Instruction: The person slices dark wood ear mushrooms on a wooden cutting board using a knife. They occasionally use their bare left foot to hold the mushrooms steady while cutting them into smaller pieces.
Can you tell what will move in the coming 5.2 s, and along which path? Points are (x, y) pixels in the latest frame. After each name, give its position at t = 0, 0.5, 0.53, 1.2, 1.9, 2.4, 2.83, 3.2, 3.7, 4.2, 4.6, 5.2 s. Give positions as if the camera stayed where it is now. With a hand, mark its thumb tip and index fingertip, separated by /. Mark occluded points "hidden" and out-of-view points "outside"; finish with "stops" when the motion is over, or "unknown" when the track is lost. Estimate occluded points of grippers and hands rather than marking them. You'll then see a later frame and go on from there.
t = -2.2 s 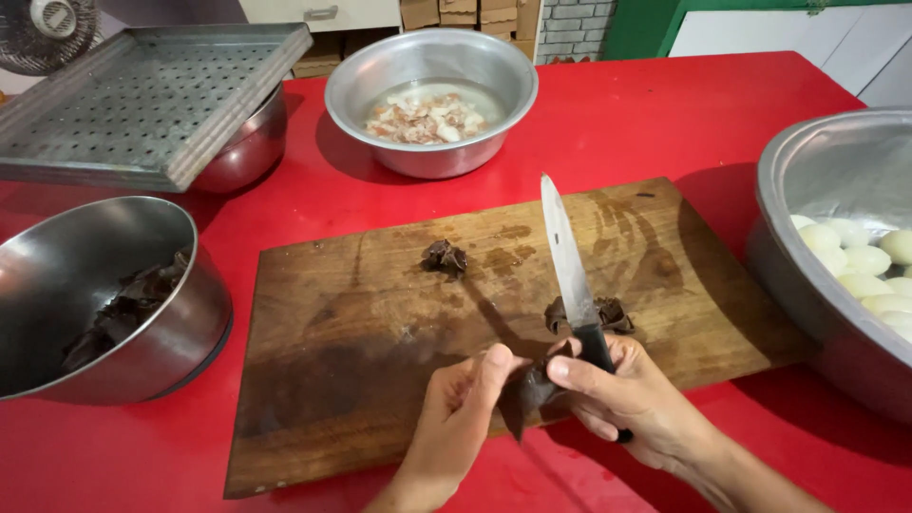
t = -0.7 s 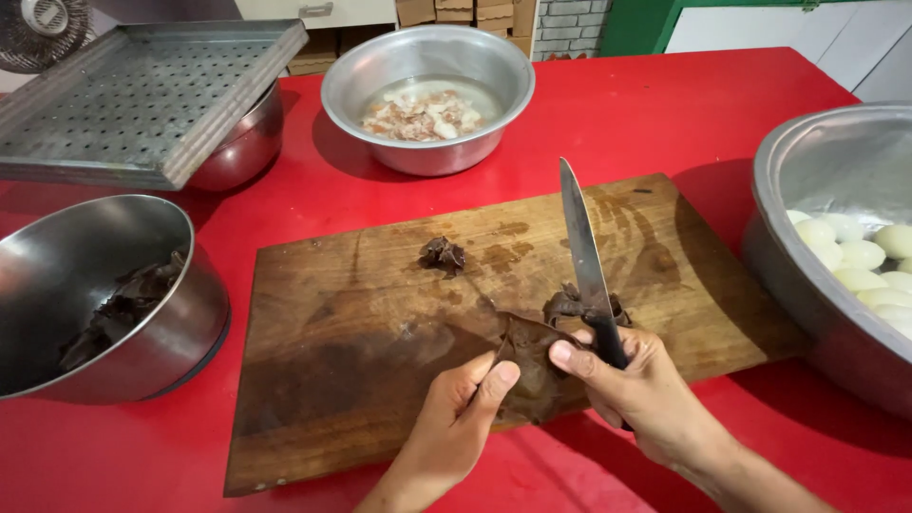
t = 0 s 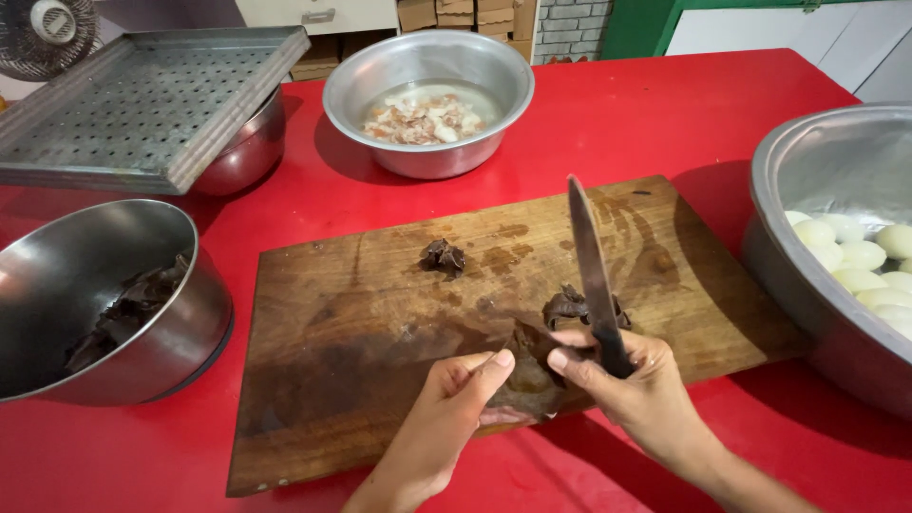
black-handled kitchen knife: (600, 306) (595, 299) (593, 298) (568, 317) (546, 387) (543, 372) (545, 370) (550, 360) (552, 379) (568, 407) (593, 339) (580, 365)
large flat wood ear mushroom: (529, 375) (528, 371) (528, 371) (533, 382) (505, 377) (513, 370) (520, 364) (531, 368) (519, 368) (515, 369) (528, 380) (517, 416)
left hand: (515, 353)/(549, 375) (523, 370)/(537, 379) (523, 370)/(537, 378) (524, 373)/(532, 385) (497, 357)/(508, 360) (506, 355)/(517, 371) (517, 351)/(520, 370) (509, 350)/(519, 367) (519, 351)/(536, 360) (539, 382)/(546, 374) (520, 370)/(522, 367) (526, 404)/(540, 410)
right hand: (557, 364)/(551, 341) (557, 375)/(548, 331) (553, 378)/(546, 338) (546, 357)/(539, 334) (554, 398)/(541, 319) (553, 389)/(527, 331) (556, 394)/(531, 329) (564, 379)/(534, 323) (561, 400)/(530, 342) (575, 440)/(535, 357) (548, 405)/(546, 357) (546, 395)/(537, 387)

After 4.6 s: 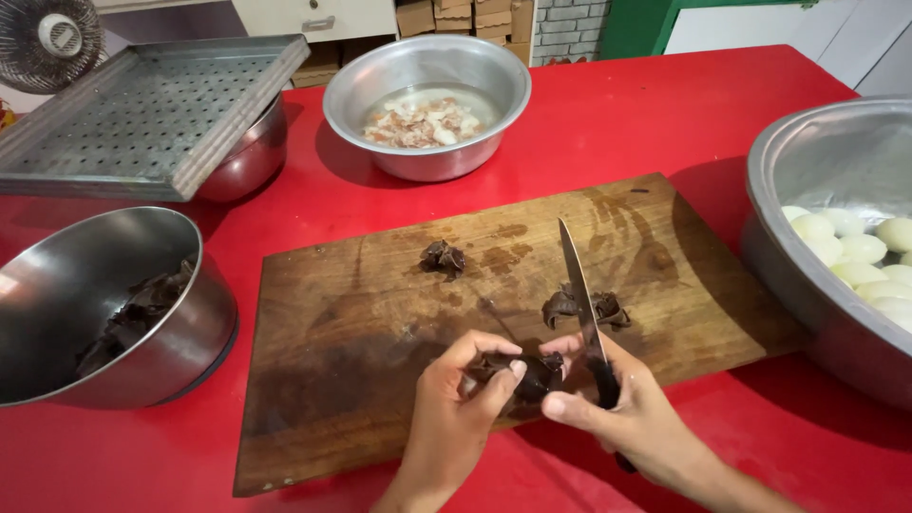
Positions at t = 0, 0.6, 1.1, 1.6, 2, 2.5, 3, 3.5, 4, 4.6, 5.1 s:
black-handled kitchen knife: (591, 336) (579, 362) (576, 337) (603, 331) (647, 364) (631, 375) (610, 392) (610, 395) (589, 371) (613, 392) (608, 403)
large flat wood ear mushroom: (527, 378) (517, 413) (518, 381) (530, 380) (544, 364) (543, 355) (545, 354) (545, 351) (546, 351) (539, 361) (544, 361)
left hand: (519, 367)/(521, 364) (525, 401)/(540, 407) (522, 391)/(516, 381) (542, 378)/(528, 386) (549, 371)/(533, 378) (546, 367)/(534, 373) (556, 370)/(547, 361) (556, 369)/(549, 359) (558, 372)/(551, 362) stops
right hand: (547, 402)/(545, 354) (545, 392)/(537, 384) (533, 392)/(526, 363) (597, 365)/(607, 347) (681, 410)/(652, 356) (673, 432)/(644, 368) (725, 466)/(636, 393) (668, 506)/(638, 394) (690, 439)/(607, 370) (676, 497)/(635, 390) outside/(630, 401)

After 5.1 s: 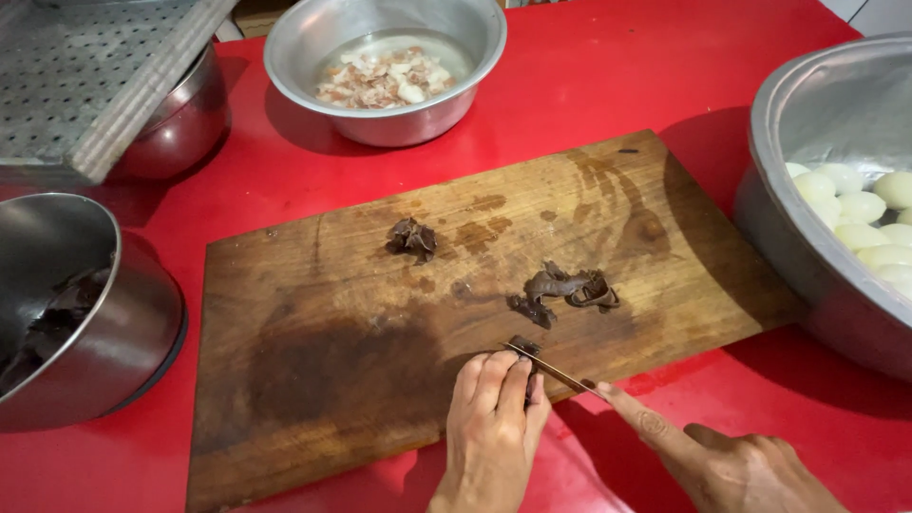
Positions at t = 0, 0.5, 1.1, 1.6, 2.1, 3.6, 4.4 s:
black-handled kitchen knife: (591, 390) (571, 377) (585, 397) (576, 394) (570, 394) (598, 360) (572, 384)
large flat wood ear mushroom: (522, 358) (518, 354) (517, 371) (515, 366) (506, 366) (494, 386) (501, 356)
left hand: (538, 375)/(529, 359) (534, 376)/(524, 361) (538, 385)/(520, 378) (529, 389)/(521, 373) (533, 392)/(517, 375) (517, 396)/(512, 367) (508, 381)/(500, 375)
right hand: (638, 509)/(615, 388) (672, 444)/(594, 378) outside/(608, 394) (662, 489)/(598, 392) (671, 481)/(600, 400) (669, 427)/(624, 359) (626, 454)/(585, 380)

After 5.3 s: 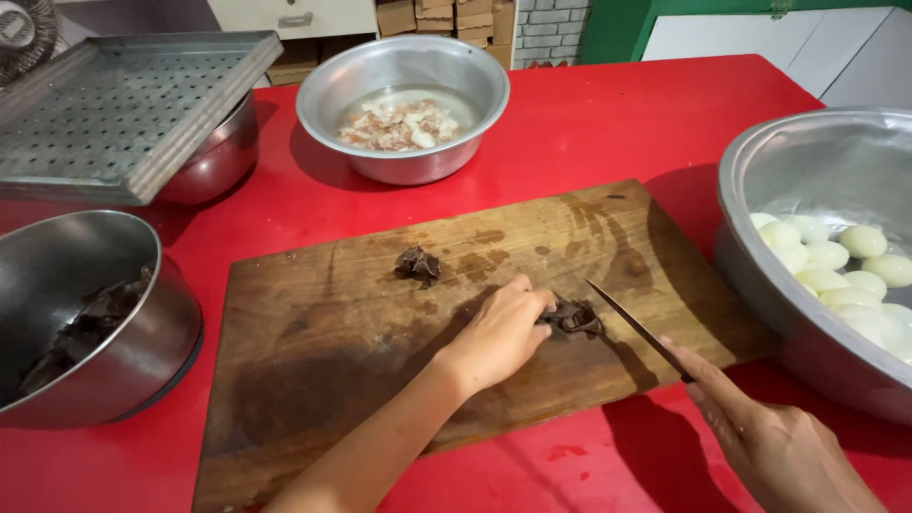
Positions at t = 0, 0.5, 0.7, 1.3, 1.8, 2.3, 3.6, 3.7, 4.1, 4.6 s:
black-handled kitchen knife: (663, 352) (670, 357) (660, 361) (578, 366) (583, 351) (569, 361) (543, 395) (542, 397) (538, 399) (512, 377)
crumpled wood ear mushroom clump: (418, 265) (418, 265) (418, 265) (418, 266) (425, 270) (450, 291) (475, 366) stops
left hand: (547, 329)/(550, 311) (534, 286)/(545, 274) (523, 326)/(523, 314) (425, 288)/(408, 245) (419, 284)/(421, 257) (446, 283)/(447, 278) (476, 380)/(471, 369) (477, 382)/(474, 370) (479, 387)/(476, 375) (480, 394)/(478, 383)
right hand: (698, 410)/(682, 339) (711, 415)/(694, 347) (703, 424)/(684, 353) (628, 409)/(598, 356) (620, 398)/(597, 340) (610, 410)/(584, 351) (592, 448)/(560, 394) (597, 455)/(558, 401) (652, 443)/(556, 403) (569, 430)/(523, 371)

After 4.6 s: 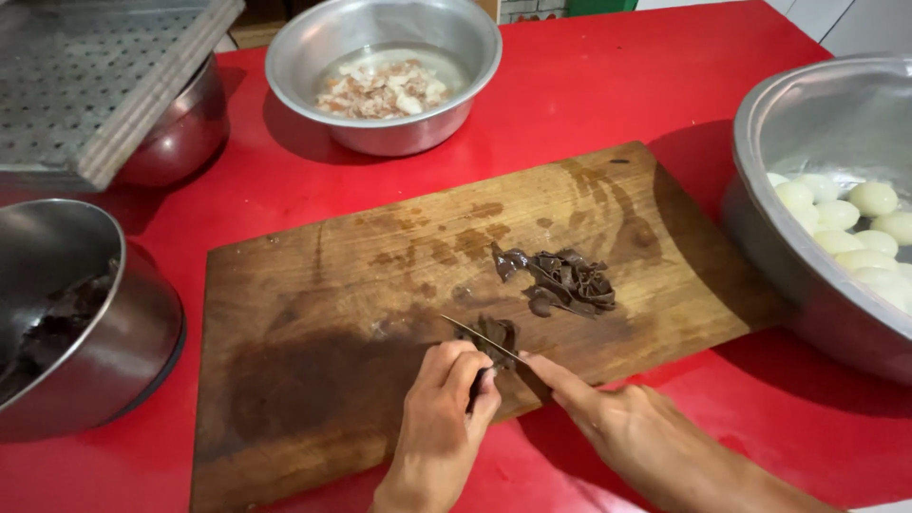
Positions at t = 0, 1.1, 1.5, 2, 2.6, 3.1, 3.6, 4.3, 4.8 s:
black-handled kitchen knife: (522, 361) (609, 376) (606, 375) (597, 386) (604, 394) (585, 394) (555, 369) (584, 415) (621, 332)
crumpled wood ear mushroom clump: (487, 346) (496, 333) (467, 336) (431, 340) stops
left hand: (490, 381)/(487, 371) (514, 341)/(499, 339) (488, 333)/(507, 325) (551, 372)/(521, 359) (541, 364)/(530, 361) (533, 372)/(537, 374) (532, 374)/(538, 373) (483, 369)/(463, 362) (445, 353)/(434, 338)
right hand: (583, 412)/(533, 353) (659, 442)/(637, 377) (655, 435)/(632, 367) (644, 445)/(615, 379) (654, 454)/(624, 391) (660, 482)/(613, 398) (637, 427)/(579, 364) (640, 469)/(598, 404) (679, 413)/(648, 334)

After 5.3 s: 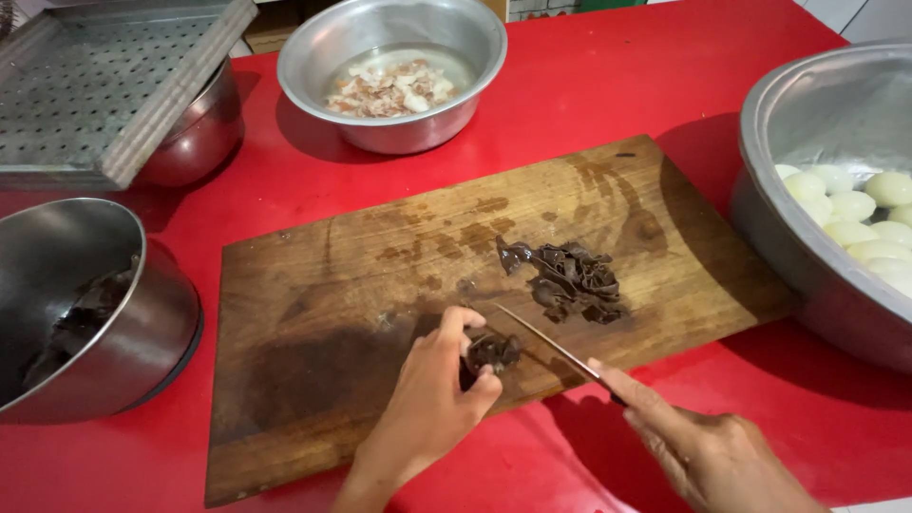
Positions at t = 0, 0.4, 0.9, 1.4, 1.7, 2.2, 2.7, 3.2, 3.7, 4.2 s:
black-handled kitchen knife: (590, 373) (573, 384) (561, 379) (530, 354) (570, 388) (536, 348) (555, 376) (547, 390) (519, 370) (553, 361)
crumpled wood ear mushroom clump: (487, 353) (484, 351) (484, 349) (485, 349) (484, 356) (485, 370) (465, 368) (465, 363) (463, 369) (434, 355)
left hand: (488, 376)/(486, 337) (494, 359)/(474, 355) (494, 356)/(483, 352) (495, 363)/(484, 362) (489, 370)/(479, 353) (486, 382)/(483, 362) (474, 377)/(459, 360) (468, 378)/(468, 355) (469, 381)/(470, 361) (448, 363)/(436, 357)
right hand: (643, 438)/(609, 370) (631, 443)/(596, 384) (620, 443)/(588, 382) (567, 390)/(535, 348) (633, 444)/(588, 379) (598, 398)/(549, 338) (604, 424)/(570, 365) (627, 450)/(570, 387) (560, 411)/(523, 359) (598, 416)/(572, 353)

